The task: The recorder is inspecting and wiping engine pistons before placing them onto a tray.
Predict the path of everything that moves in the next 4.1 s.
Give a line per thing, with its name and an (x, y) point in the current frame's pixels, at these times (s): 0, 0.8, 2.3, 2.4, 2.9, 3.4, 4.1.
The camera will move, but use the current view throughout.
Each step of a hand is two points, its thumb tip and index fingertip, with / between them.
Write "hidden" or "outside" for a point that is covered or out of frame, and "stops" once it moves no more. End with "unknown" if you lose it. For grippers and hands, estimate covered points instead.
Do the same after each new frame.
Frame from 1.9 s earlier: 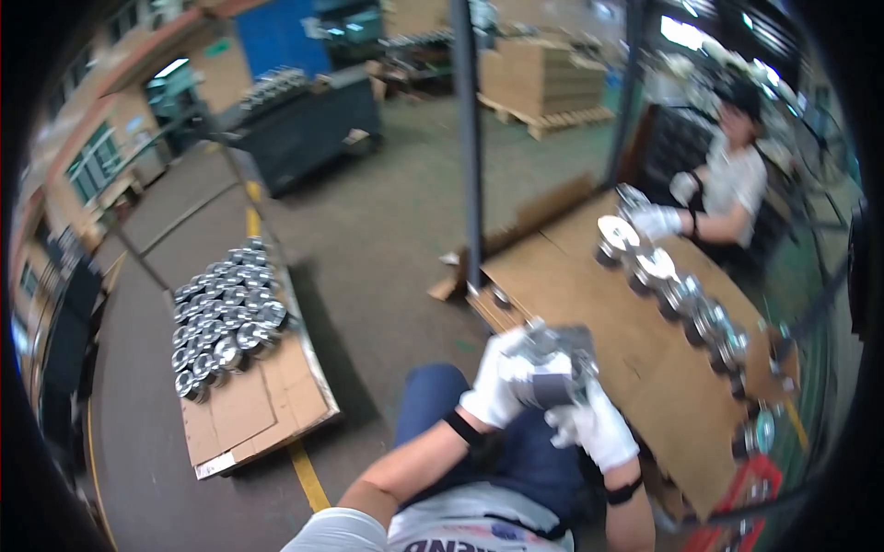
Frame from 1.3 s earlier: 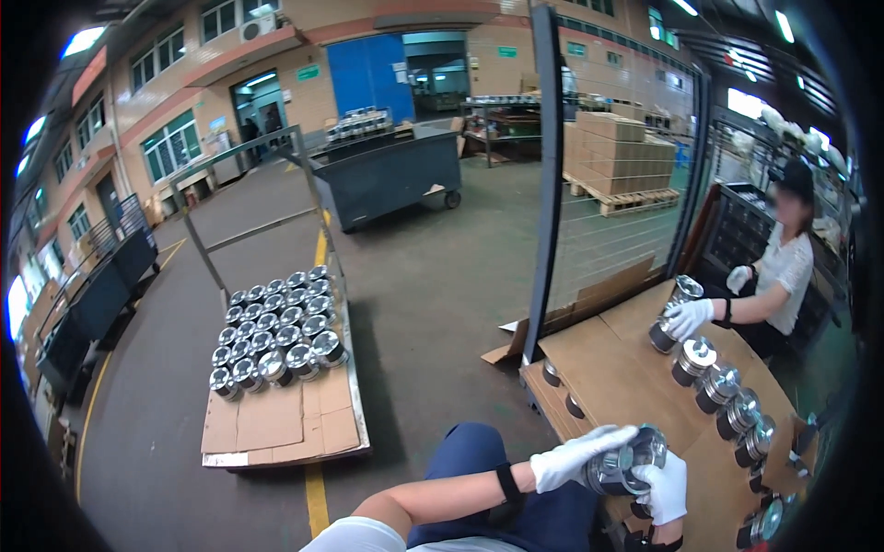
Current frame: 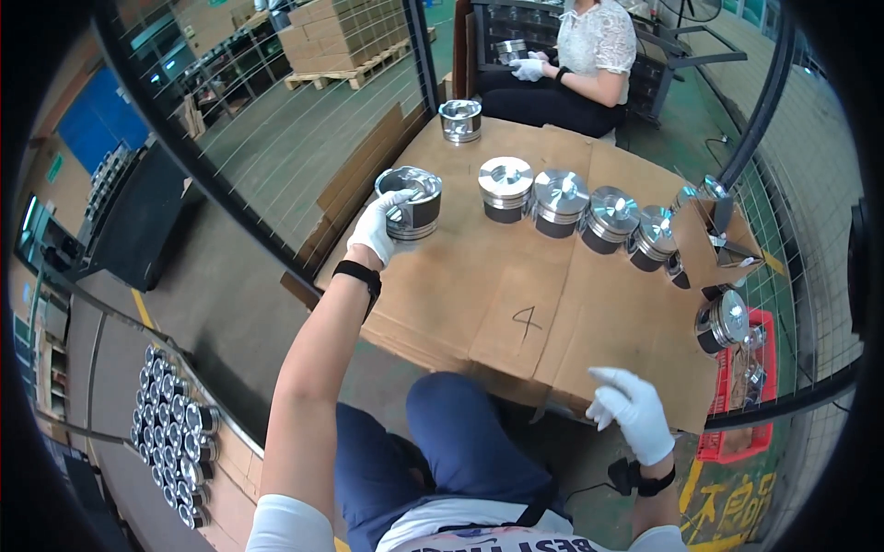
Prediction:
silver piston with dark skirt: (409, 203) (433, 156) (442, 155) stops
silver piston with dark skirt: (506, 189) (506, 189) (512, 188) (508, 188) (494, 191) (542, 351) (503, 400)
left hand: (407, 194)/(406, 194) (435, 143)/(429, 148) (527, 205)/(519, 149) (522, 203)/(512, 152) (504, 216)/(474, 146) (534, 376)/(567, 285) (449, 405)/(452, 367)
right hand: (602, 393)/(594, 376) (562, 423)/(556, 414) (536, 431)/(531, 417) (535, 430)/(530, 417) (548, 400)/(538, 389) (582, 314)/(547, 308) (530, 362)/(507, 363)

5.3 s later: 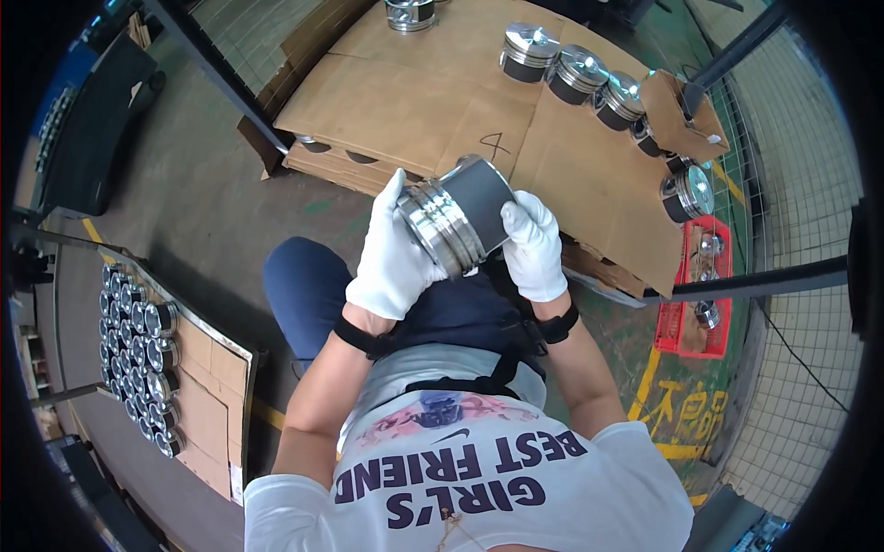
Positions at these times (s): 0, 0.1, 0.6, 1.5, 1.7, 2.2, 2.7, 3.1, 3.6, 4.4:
silver piston with dark skirt: (457, 215) (451, 214) (429, 224) (440, 220) (435, 217) (419, 207) (415, 209) (412, 207) (415, 210) (423, 215)
left hand: (398, 174)/(459, 183) (391, 173)/(440, 175) (372, 182)/(407, 184) (394, 206)/(397, 186) (438, 242)/(387, 179) (430, 260)/(376, 167) (412, 258)/(383, 158) (407, 258)/(385, 157) (376, 187)/(391, 160) (404, 224)/(390, 170)
right hand: (504, 208)/(488, 203) (495, 229)/(480, 210) (465, 253)/(460, 223) (472, 209)/(460, 202) (475, 207)/(463, 200) (460, 210)/(448, 202) (444, 223)/(439, 217) (439, 224)/(437, 221) (440, 223)/(432, 208) (462, 187)/(446, 184)

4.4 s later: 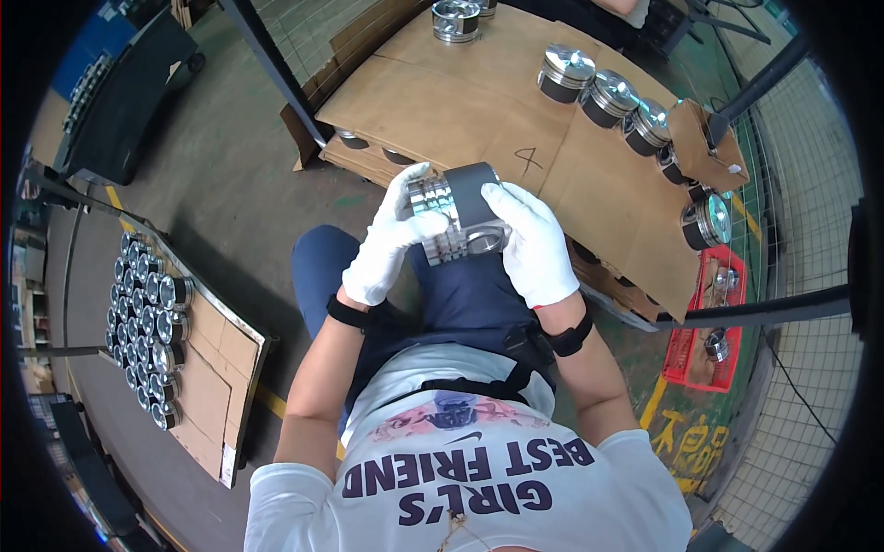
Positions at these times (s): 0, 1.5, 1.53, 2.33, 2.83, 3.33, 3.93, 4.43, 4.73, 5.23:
silver piston with dark skirt: (459, 214) (444, 214) (445, 214) (443, 217) (436, 213) (437, 216) (449, 221) (447, 220) (442, 217) (409, 201)
left hand: (440, 220)/(429, 170) (393, 182)/(442, 185) (394, 183)/(442, 184) (392, 190)/(438, 194) (388, 185)/(438, 190) (390, 184)/(445, 196) (402, 194)/(445, 196) (433, 228)/(424, 196) (424, 223)/(415, 189) (351, 188)/(427, 192)
right hand: (498, 191)/(483, 187) (478, 190)/(467, 190) (478, 189)/(468, 190) (475, 170)/(466, 177) (485, 212)/(482, 200) (468, 221)/(473, 205) (456, 191)/(460, 197) (460, 174)/(464, 196) (456, 165)/(452, 186) (506, 139)/(493, 142)

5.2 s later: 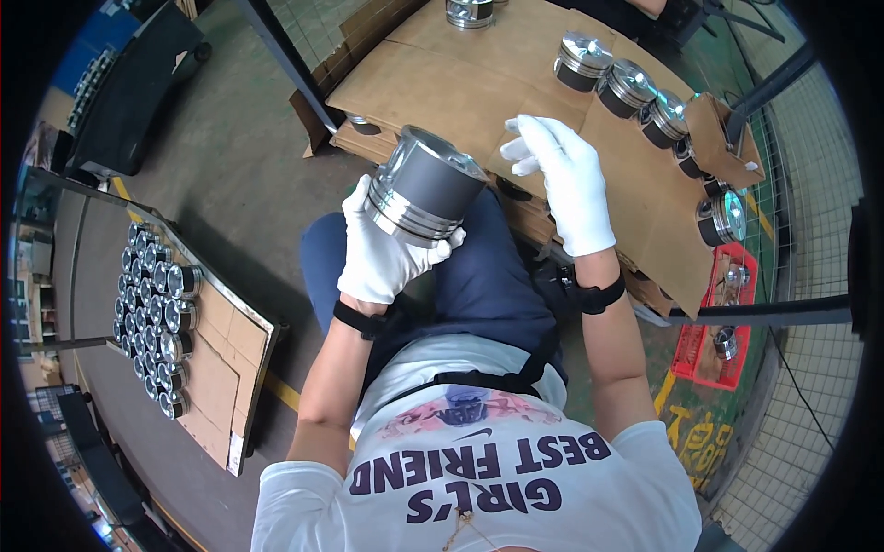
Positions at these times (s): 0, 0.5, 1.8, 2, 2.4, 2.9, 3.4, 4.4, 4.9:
silver piston with dark skirt: (424, 188) (395, 188) (467, 163) (471, 152) (466, 149) (436, 65) (434, 43) (443, 23) (443, 27)
left hand: (363, 174)/(442, 179) (346, 179)/(430, 172) (411, 172)/(433, 177) (458, 173)/(428, 152) (437, 146)/(441, 135) (414, 69)/(420, 79) (417, 42)/(423, 49) (439, 19)/(448, 29) (447, 85)/(435, 80)

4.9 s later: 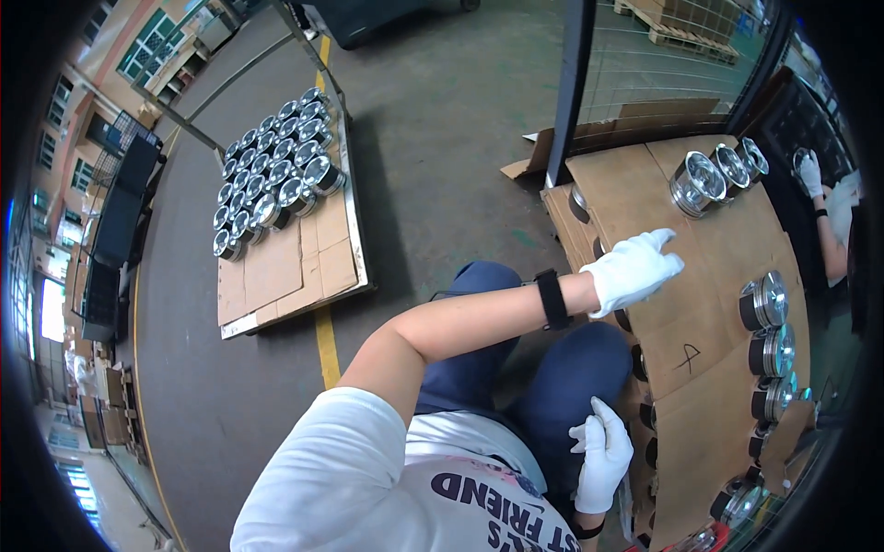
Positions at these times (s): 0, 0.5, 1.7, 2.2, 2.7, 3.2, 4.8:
left hand: (678, 263)/(668, 237) (650, 294)/(646, 280) (629, 304)/(632, 297) (624, 312)/(628, 306) (570, 336)/(579, 330) (408, 249)/(422, 249) (332, 170)/(332, 179)
right hand: (592, 422)/(594, 402) (582, 423)/(584, 401) (676, 412)/(682, 397) (746, 410)/(746, 397) (773, 325)/(778, 320) (735, 325)/(736, 305) (537, 317)/(534, 296)

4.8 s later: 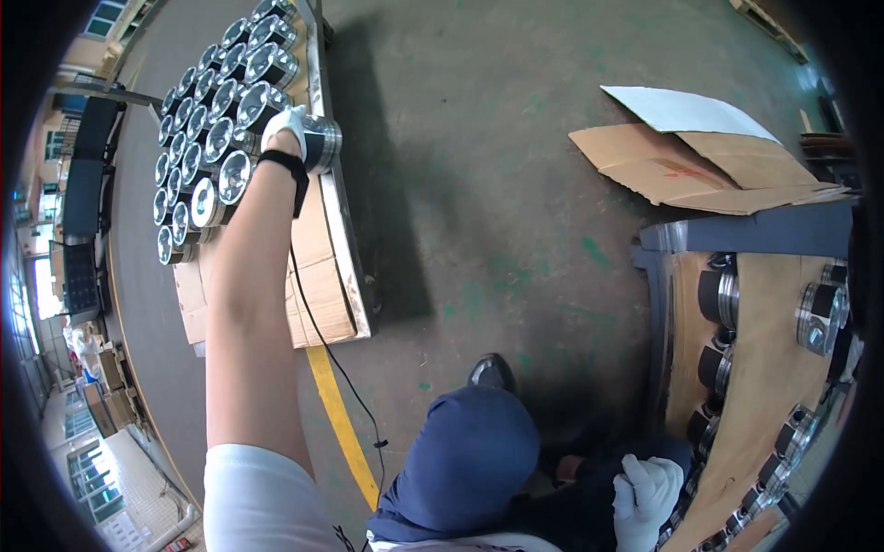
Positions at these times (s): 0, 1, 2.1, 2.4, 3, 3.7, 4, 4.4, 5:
silver piston with dark skirt: (312, 144) outside (638, 538) (643, 530) outside outside stops
right hand: (621, 476)/(630, 458) outside/(674, 514) (684, 529)/(683, 522) (649, 545)/(687, 547) outside outside outside stops

